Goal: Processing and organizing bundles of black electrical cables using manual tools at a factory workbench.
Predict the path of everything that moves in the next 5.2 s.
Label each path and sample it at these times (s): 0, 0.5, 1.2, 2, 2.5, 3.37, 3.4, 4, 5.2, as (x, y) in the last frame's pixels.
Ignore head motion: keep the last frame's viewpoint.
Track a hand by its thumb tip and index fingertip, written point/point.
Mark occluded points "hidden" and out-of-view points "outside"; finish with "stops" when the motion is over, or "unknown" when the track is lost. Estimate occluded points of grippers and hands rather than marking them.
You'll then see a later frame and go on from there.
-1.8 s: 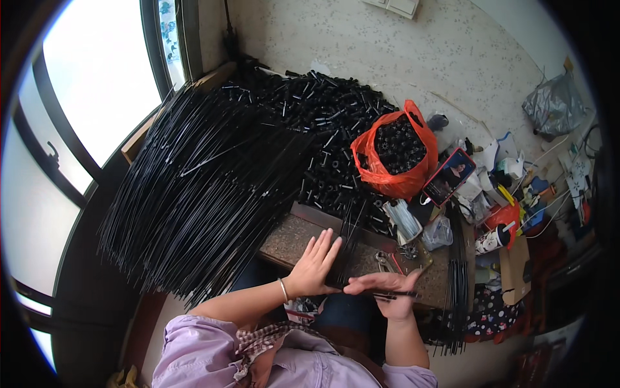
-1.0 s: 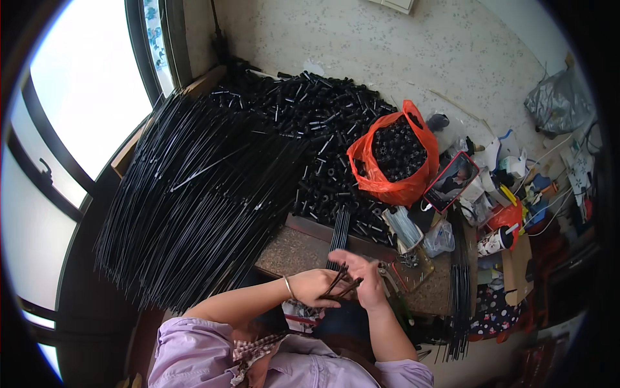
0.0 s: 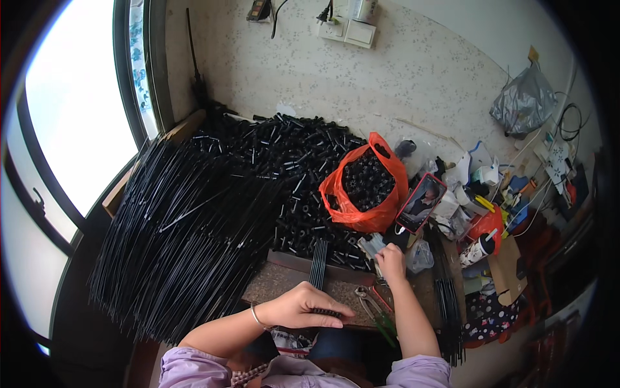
bundle of thin black ribs: (317, 279) (316, 279) (315, 282) (320, 284) (311, 295) (311, 300) stops
left hand: (340, 326)/(352, 314) (342, 306)/(348, 297) (347, 323)/(354, 308) (309, 330)/(329, 293) (298, 337)/(318, 306) (302, 336)/(319, 307) stops
right hand: (377, 256)/(381, 254) (374, 273)/(370, 265) (370, 317)/(362, 309) (326, 354)/(316, 350) (381, 255)/(382, 253) (331, 280)/(330, 276) (331, 280)/(330, 276) (384, 245)/(387, 244) (329, 270)/(334, 260)

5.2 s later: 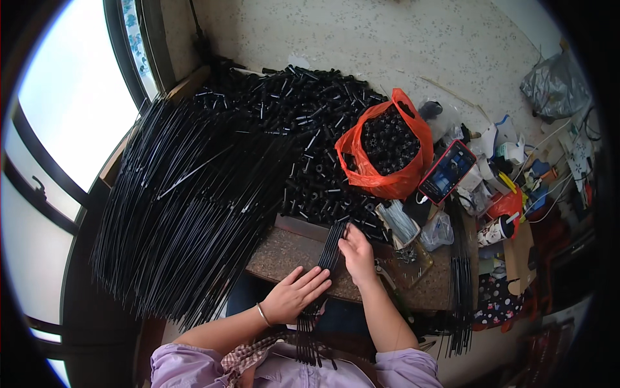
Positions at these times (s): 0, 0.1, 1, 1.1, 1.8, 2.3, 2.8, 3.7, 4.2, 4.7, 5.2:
bundle of thin black ribs: (324, 272) (322, 269) (330, 247) (330, 249) (318, 267) (316, 269) (316, 269) (317, 268) (318, 267) (318, 267) (318, 273)
left hand: (310, 310)/(329, 280) (311, 312)/(328, 279) (323, 300)/(338, 260) (322, 302)/(341, 264) (300, 305)/(324, 279) (295, 309)/(321, 278) (296, 315)/(323, 278) (302, 308)/(323, 277) (302, 307)/(324, 277) (304, 309)/(323, 277) (298, 316)/(323, 285)
right hand: (341, 239)/(348, 227) (349, 240)/(364, 225) (333, 298)/(324, 284) (333, 299)/(323, 286) (395, 222)/(398, 218) (378, 225)/(377, 220) (355, 238)/(351, 234) (360, 231)/(357, 226) (359, 243)/(354, 236) (394, 218)/(398, 218) (361, 235)/(357, 231)

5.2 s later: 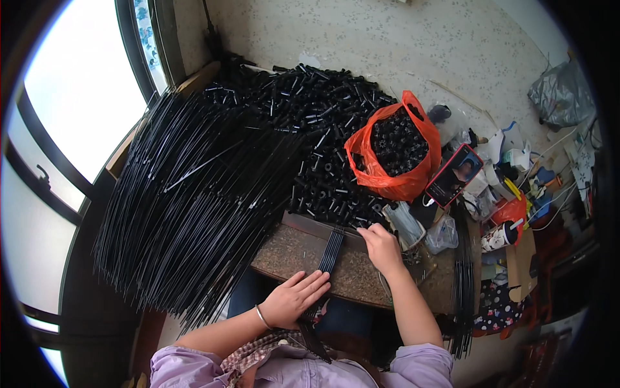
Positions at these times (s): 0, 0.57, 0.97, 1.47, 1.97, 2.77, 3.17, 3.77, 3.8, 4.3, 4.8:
bundle of thin black ribs: (324, 272) (324, 274) (325, 275) (324, 271) (322, 278) (347, 251) (352, 286) (324, 302) (325, 305) (329, 308) (324, 318)
left hand: (302, 314)/(328, 283) (301, 314)/(329, 284) (303, 314)/(329, 282) (305, 315)/(329, 282) (319, 325)/(327, 284) (339, 287)/(338, 285) (326, 285)/(354, 284) (351, 272)/(352, 274) (351, 282)/(352, 283) (316, 138)/(315, 131) (333, 213)/(334, 206)
right hand: (368, 235)/(364, 231) (359, 236)/(355, 232) (376, 238)/(375, 234) (366, 235)/(364, 233) (344, 330)/(321, 273) (346, 357)/(342, 316) (438, 251)/(423, 245) (329, 288)/(319, 283) (331, 286)/(320, 282) (342, 278)/(335, 276) (339, 280)/(332, 276)

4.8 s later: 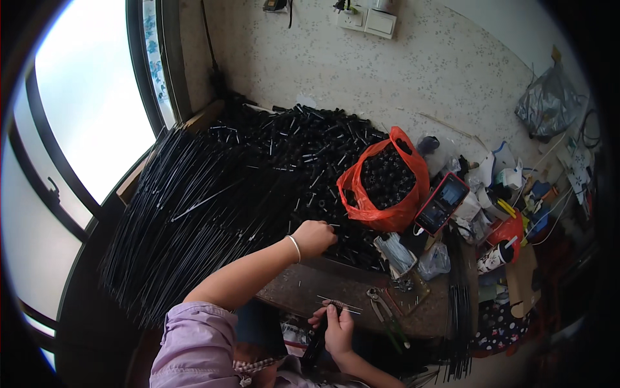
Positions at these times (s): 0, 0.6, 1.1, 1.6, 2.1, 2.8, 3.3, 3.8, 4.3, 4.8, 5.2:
bundle of thin black ribs: (318, 341) (309, 360) (301, 370) (303, 366) (301, 365) (301, 363) (301, 363) (300, 372) (302, 368) stops
short black plastic hub: hidden hidden (309, 315) (313, 311) (311, 310) (312, 311) (314, 309) (304, 329) (318, 315) (312, 321) (309, 323)
black plastic runner tube: hidden (297, 293) (283, 308) (286, 301) (285, 301) (283, 313) (297, 317) (284, 314) (324, 297) (320, 303) (310, 305)
left hand: (327, 245)/(328, 239) (303, 296)/(301, 288) (302, 320)/(308, 313) (304, 316)/(307, 307) (304, 315)/(307, 307) (308, 324)/(309, 310) (311, 319)/(311, 309) (297, 333)/(300, 325) (324, 305)/(336, 299) (319, 315)/(315, 306) (314, 313)/(315, 306)
right hand: (331, 306)/(325, 303) (335, 320)/(331, 317) (324, 320)/(324, 318) (321, 319)/(325, 316) (318, 320)/(321, 316) (318, 318)/(321, 314) (322, 318)/(319, 317) (311, 334)/(295, 331) (317, 328)/(316, 329) (315, 328)/(313, 327) (313, 330)/(309, 330)

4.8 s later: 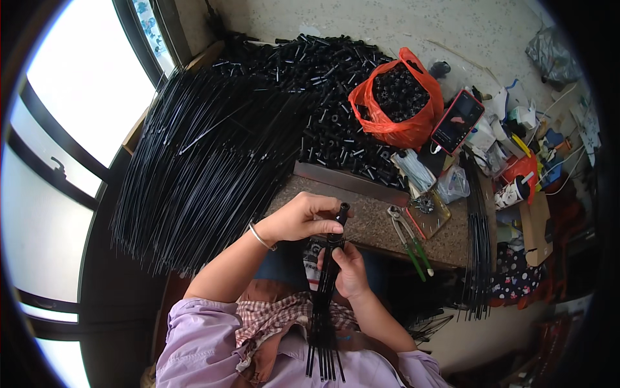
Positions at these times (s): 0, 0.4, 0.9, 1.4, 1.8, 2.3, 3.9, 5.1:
bundle of thin black ribs: (324, 301) (325, 297) (322, 301) (319, 302) (324, 317) (345, 262) (325, 236) (307, 209)
green-handled pliers: (407, 238) (407, 238) (407, 238) (407, 238) (407, 238) (407, 238) (407, 238) (380, 255)
black plastic runner tube: (341, 216) (330, 221) (347, 229) (355, 243) (337, 287) (372, 221) (327, 205) hidden
left hand: (341, 230)/(336, 221) (335, 230)/(335, 223) (342, 256)/(339, 231) (335, 264)/(338, 252) (319, 290)/(322, 282) (323, 258)/(340, 205) (341, 248)/(340, 240) (351, 257)/(331, 161)
right hand: (336, 249)/(334, 250) (334, 253)/(330, 253) (343, 251)/(340, 246) (352, 266)/(338, 254) (336, 299)/(326, 284) (358, 246)/(357, 243) (337, 242)/(348, 234) (400, 285)/(404, 277)

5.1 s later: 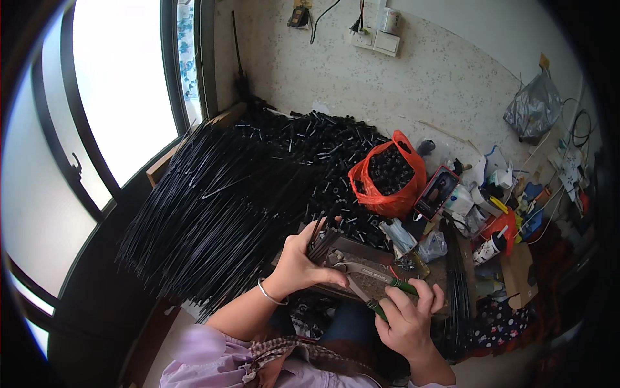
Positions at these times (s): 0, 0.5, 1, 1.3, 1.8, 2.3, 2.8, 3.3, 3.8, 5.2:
bundle of thin black ribs: (318, 250) (330, 252) (325, 248) (322, 247) (324, 248) (312, 241) (312, 257) (321, 263) (324, 269) (299, 240)
green-handled pliers: (368, 284) (352, 314) (351, 307) (348, 316) (344, 309) (348, 299) (347, 306) (408, 255) (413, 256) (352, 286)
black plastic runner tube: hidden hidden hidden hidden hidden (320, 230) (316, 246) (328, 253) (330, 259) (307, 232)
left hand: (348, 285)/(337, 219) (350, 300)/(352, 242) (342, 297)/(339, 256) (334, 303)/(344, 260) (346, 291)/(339, 256) (351, 276)/(341, 258) (349, 278)/(336, 259) (341, 280)/(336, 266) (342, 294)/(337, 278) (325, 248)/(325, 239)
right hand: (384, 314)/(387, 306) (350, 334)/(348, 320) (344, 328)/(351, 307) (351, 321)/(353, 306) (339, 335)/(329, 322) (329, 323)/(330, 318) (334, 324)/(339, 318) (365, 287)/(368, 279) (349, 276)/(374, 262) (358, 307)/(375, 283)

